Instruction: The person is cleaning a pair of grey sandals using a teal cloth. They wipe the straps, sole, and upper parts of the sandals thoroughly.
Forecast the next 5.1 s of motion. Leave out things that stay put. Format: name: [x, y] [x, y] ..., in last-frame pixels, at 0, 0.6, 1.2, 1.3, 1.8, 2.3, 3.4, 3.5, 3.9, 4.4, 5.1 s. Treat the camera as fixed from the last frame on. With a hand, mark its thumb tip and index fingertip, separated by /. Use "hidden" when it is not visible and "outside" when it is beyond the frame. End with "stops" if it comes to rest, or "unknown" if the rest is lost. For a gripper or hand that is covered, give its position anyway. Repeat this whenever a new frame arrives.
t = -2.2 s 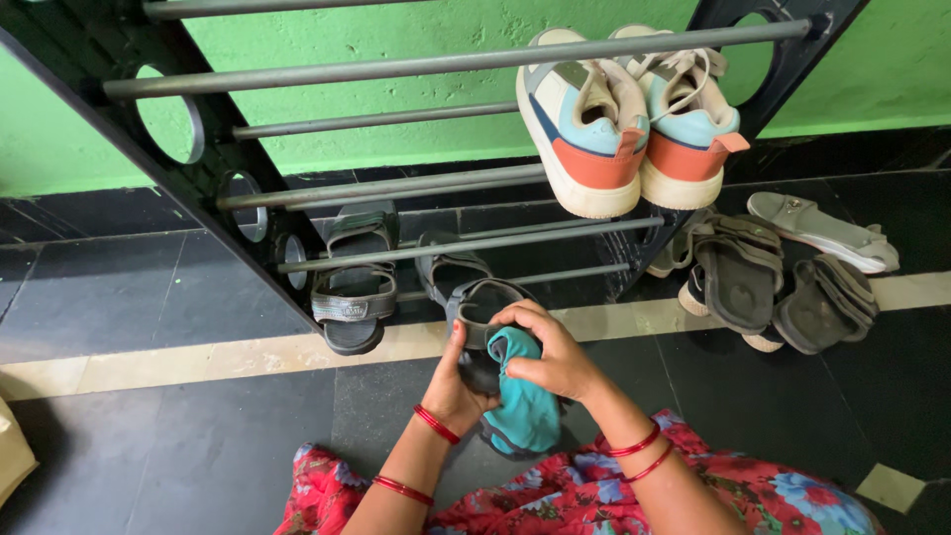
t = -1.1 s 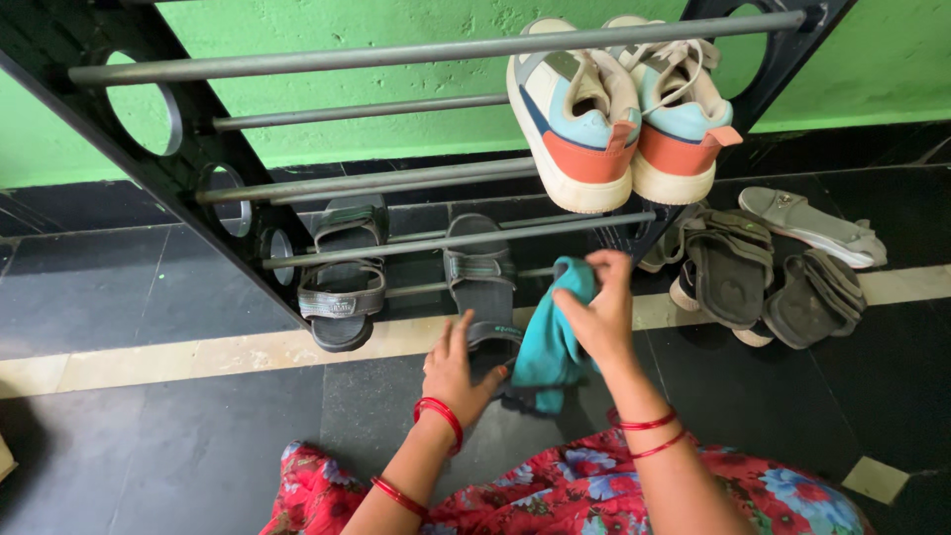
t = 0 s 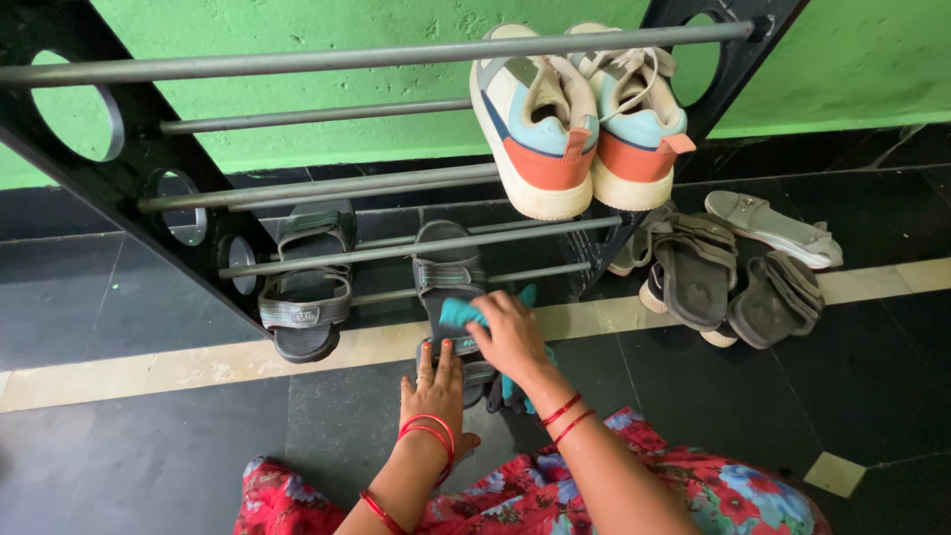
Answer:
dark grey strap sandal: [452, 309] [454, 310] [453, 306] [455, 306] [447, 308] [455, 309] [408, 286] [407, 286] [397, 277] [386, 265] [384, 259]
teal cloth: [473, 315] [478, 310] [472, 294] [480, 294] [466, 281] [518, 353] [548, 371] stops
left hand: [474, 448]/[453, 356] [474, 445]/[452, 355] [474, 443]/[454, 353] [476, 443]/[452, 354] [475, 444]/[453, 354] [471, 431]/[455, 354] [437, 358]/[404, 297] [436, 354]/[401, 294] [430, 371]/[407, 299] [405, 349]/[403, 328] [475, 361]/[475, 326]
right hand: [470, 326]/[473, 306] [483, 320]/[479, 300] [487, 309]/[477, 273] [496, 310]/[491, 275] [476, 308]/[468, 270] [513, 317]/[500, 289] [439, 348]/[456, 318] [441, 339]/[457, 323] [438, 349]/[448, 327] [416, 377]/[411, 339] [649, 249]/[643, 252]

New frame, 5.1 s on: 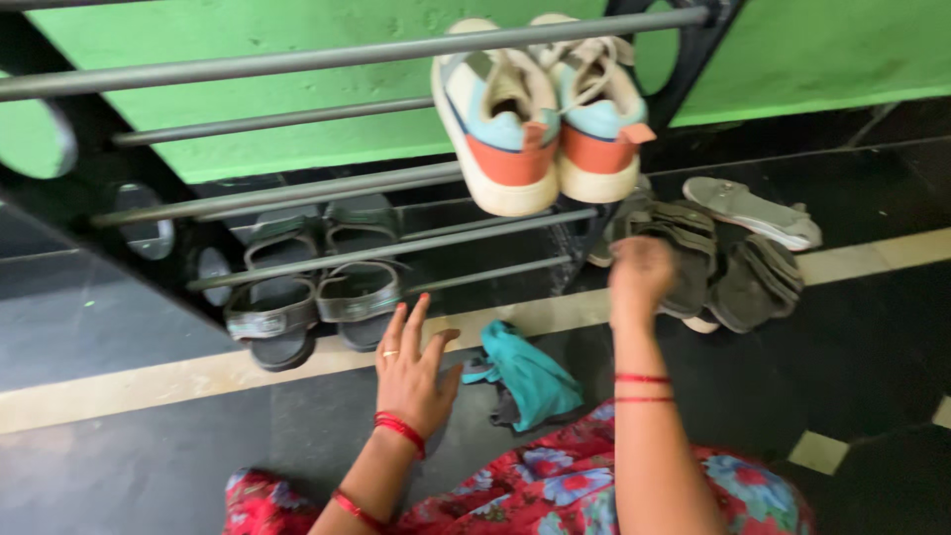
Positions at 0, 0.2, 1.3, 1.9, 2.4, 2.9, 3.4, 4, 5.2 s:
teal cloth: [523, 377] [523, 377] [523, 377] [504, 385] [377, 392] [410, 377] [417, 371] [379, 385] [430, 343]
grey-brown two-strap slide sandal: [681, 253] [675, 258] [450, 317] [364, 349] [369, 316] [353, 331] [380, 341] [372, 338] [394, 398]
left hand: [456, 367]/[453, 332] [451, 368]/[453, 334] [449, 397]/[423, 362] [366, 355]/[363, 340] [337, 345]/[371, 338] [344, 357]/[367, 322] [371, 345]/[418, 329] [335, 344]/[408, 330] [450, 427]/[389, 312]
right hand: [629, 243]/[622, 247] [703, 284]/[732, 301] [452, 428]/[442, 378] [482, 375]/[479, 328] [407, 425]/[390, 384] [423, 388]/[407, 347] [429, 375]/[415, 338] [413, 404]/[383, 374] [454, 358]/[429, 326]

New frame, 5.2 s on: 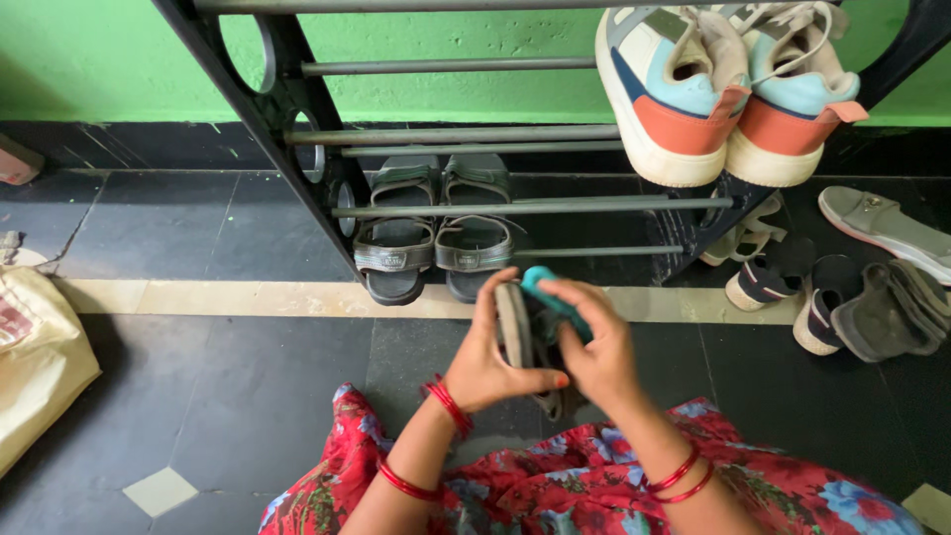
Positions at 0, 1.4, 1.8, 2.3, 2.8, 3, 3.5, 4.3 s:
teal cloth: [553, 302] [549, 294] [566, 336] [576, 285] [568, 307] [560, 305] [547, 294] [545, 301]
grey-brown two-strap slide sandal: [528, 342] [529, 338] [522, 339] [519, 345] [527, 345] [524, 342] [525, 353] [503, 334]
left hand: [560, 386]/[513, 266] [551, 354]/[508, 254] [520, 348]/[513, 257] [513, 346]/[518, 267] [517, 354]/[527, 269] [512, 350]/[516, 267] [498, 309]/[523, 264] [490, 300]/[496, 261]
right hand: [566, 323]/[550, 286] [562, 328]/[555, 286] [571, 312]/[553, 272] [562, 332]/[541, 284] [574, 319]/[554, 285] [571, 324]/[554, 289] [543, 321]/[550, 271] [531, 359]/[515, 342]

